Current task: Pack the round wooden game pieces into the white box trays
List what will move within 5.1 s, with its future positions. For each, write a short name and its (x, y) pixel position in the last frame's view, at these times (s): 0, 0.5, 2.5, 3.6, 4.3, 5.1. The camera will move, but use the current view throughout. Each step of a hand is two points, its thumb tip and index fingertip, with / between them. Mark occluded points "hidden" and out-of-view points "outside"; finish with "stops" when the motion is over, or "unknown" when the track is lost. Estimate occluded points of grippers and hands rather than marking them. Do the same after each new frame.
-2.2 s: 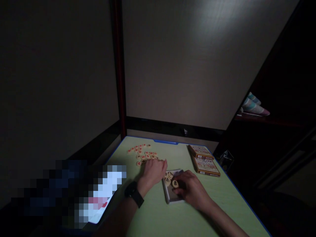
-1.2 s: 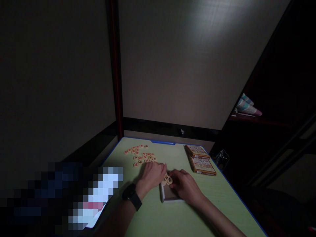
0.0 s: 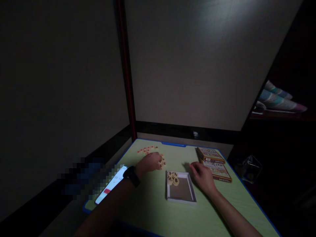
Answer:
round wooden game piece: (163, 163) (163, 164) hidden (170, 190) (170, 188) hidden
round wooden game piece: hidden hidden hidden (169, 164) (173, 166) (171, 188)
left hand: (159, 167)/(160, 164) (160, 166)/(161, 165) (174, 182)/(177, 173) (167, 167)/(170, 161) (172, 171)/(173, 161) (166, 169)/(170, 173)
right hand: (190, 163)/(189, 168) (189, 164)/(188, 169) (180, 183)/(173, 176) (177, 194)/(173, 195) (180, 176)/(176, 170) (174, 193)/(166, 189)

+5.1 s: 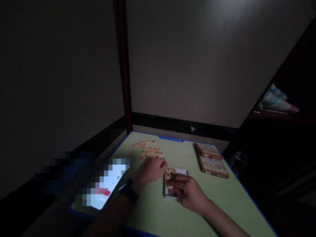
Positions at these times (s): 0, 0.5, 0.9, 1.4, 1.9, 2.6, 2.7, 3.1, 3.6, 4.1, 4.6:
left hand: (164, 165)/(168, 169) (166, 166)/(167, 172) (166, 166)/(167, 171) (163, 161)/(165, 164) (141, 150)/(140, 152) (145, 151)/(145, 154) (146, 152)/(145, 154) (148, 155)/(147, 155) (142, 150)/(143, 149) (146, 152)/(146, 151) (152, 158)/(151, 153)
right hand: (172, 189)/(164, 186) (173, 187)/(164, 180) (173, 187)/(164, 179) (177, 178)/(173, 178) (185, 164)/(182, 167) (183, 166)/(180, 168) (183, 166)/(180, 169) (181, 170)/(177, 171) (179, 172)/(174, 172) (179, 172)/(175, 172) (181, 171)/(178, 172)

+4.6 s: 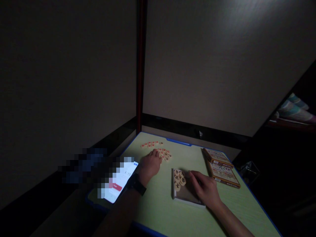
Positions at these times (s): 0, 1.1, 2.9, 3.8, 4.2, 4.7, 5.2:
round wooden game piece: (161, 144) (161, 142) (167, 152) (176, 156) (174, 162) (171, 161) (170, 160)
left hand: (160, 159)/(159, 155) (150, 155)/(154, 157) (150, 156)/(152, 156) (163, 156)/(164, 153) (168, 168)/(165, 168) (168, 168)/(165, 168) (164, 162)/(163, 162)
right hand: (191, 175)/(187, 175) (164, 145)/(161, 144) (168, 154)/(164, 153) (178, 159)/(173, 157) (176, 164)/(173, 165) (174, 164)/(168, 163) (177, 165)/(168, 161)

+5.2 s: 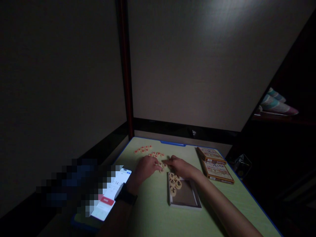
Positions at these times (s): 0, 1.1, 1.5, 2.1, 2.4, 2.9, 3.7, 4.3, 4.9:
round wooden game piece: (165, 164) (165, 164) (166, 164) (165, 165) (167, 162) (181, 194) stops
left hand: (159, 166)/(158, 166) (150, 162)/(152, 161) (149, 162)/(152, 162) (149, 162)/(152, 161) (149, 162)/(152, 161) (158, 162)/(158, 162) (155, 160)/(154, 160) (151, 164)/(153, 164) (156, 163)/(159, 161)
right hand: (172, 168)/(163, 164) (169, 165)/(163, 165) (169, 167)/(160, 165) (168, 167)/(160, 163) (169, 164)/(162, 159) (185, 199)/(180, 194) (184, 197)/(181, 194) (187, 198)/(184, 196) (187, 197)/(185, 192)

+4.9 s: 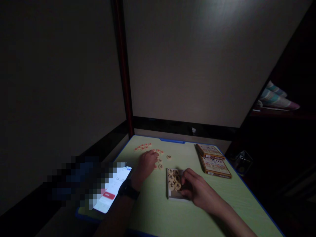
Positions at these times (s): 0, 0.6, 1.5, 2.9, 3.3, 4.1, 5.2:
round wooden game piece: hidden hidden (180, 178) (174, 192) (172, 193) (172, 193) hidden
round wooden game piece: (169, 157) (169, 157) (169, 157) (169, 157) (169, 157) (169, 157) (184, 191)
left hand: (156, 160)/(159, 158) (160, 162)/(164, 157) (181, 183)/(175, 170) (173, 169)/(167, 170) (171, 169)/(167, 170) (159, 152)/(156, 156) (183, 195)/(184, 192)
right hand: (186, 192)/(183, 187) (183, 185)/(184, 182) (180, 183)/(174, 173) (172, 199)/(174, 196) (171, 201)/(169, 191) (171, 199)/(171, 189) (186, 161)/(183, 160)

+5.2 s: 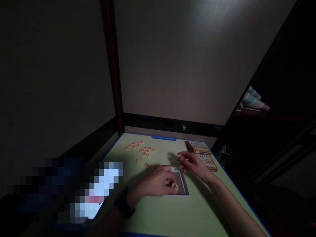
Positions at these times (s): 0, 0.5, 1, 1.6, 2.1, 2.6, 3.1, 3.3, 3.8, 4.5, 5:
white box tray: (175, 182) (175, 182) (175, 182) (175, 182) (175, 182) (165, 184) (156, 185) stops
round wooden game piece: (175, 187) (172, 191) (171, 191) (154, 194) stops
left hand: (175, 191)/(176, 188) (170, 185)/(170, 183) (160, 167)/(159, 174) (160, 167)/(158, 173) (145, 159)/(142, 156) (144, 158)/(148, 157) (140, 157)/(145, 157) (137, 158)/(141, 159) (138, 158)/(143, 157) (140, 158)/(145, 157) (141, 153)/(144, 148)
right hand: (178, 158)/(175, 157) (179, 191)/(176, 186) (178, 194)/(174, 193) (184, 194)/(176, 191) (182, 162)/(180, 163) (174, 168)/(171, 172) (168, 166)/(164, 168) (157, 148)/(154, 149) (142, 144)/(141, 145) (135, 144)/(132, 145) (139, 141)/(136, 140)

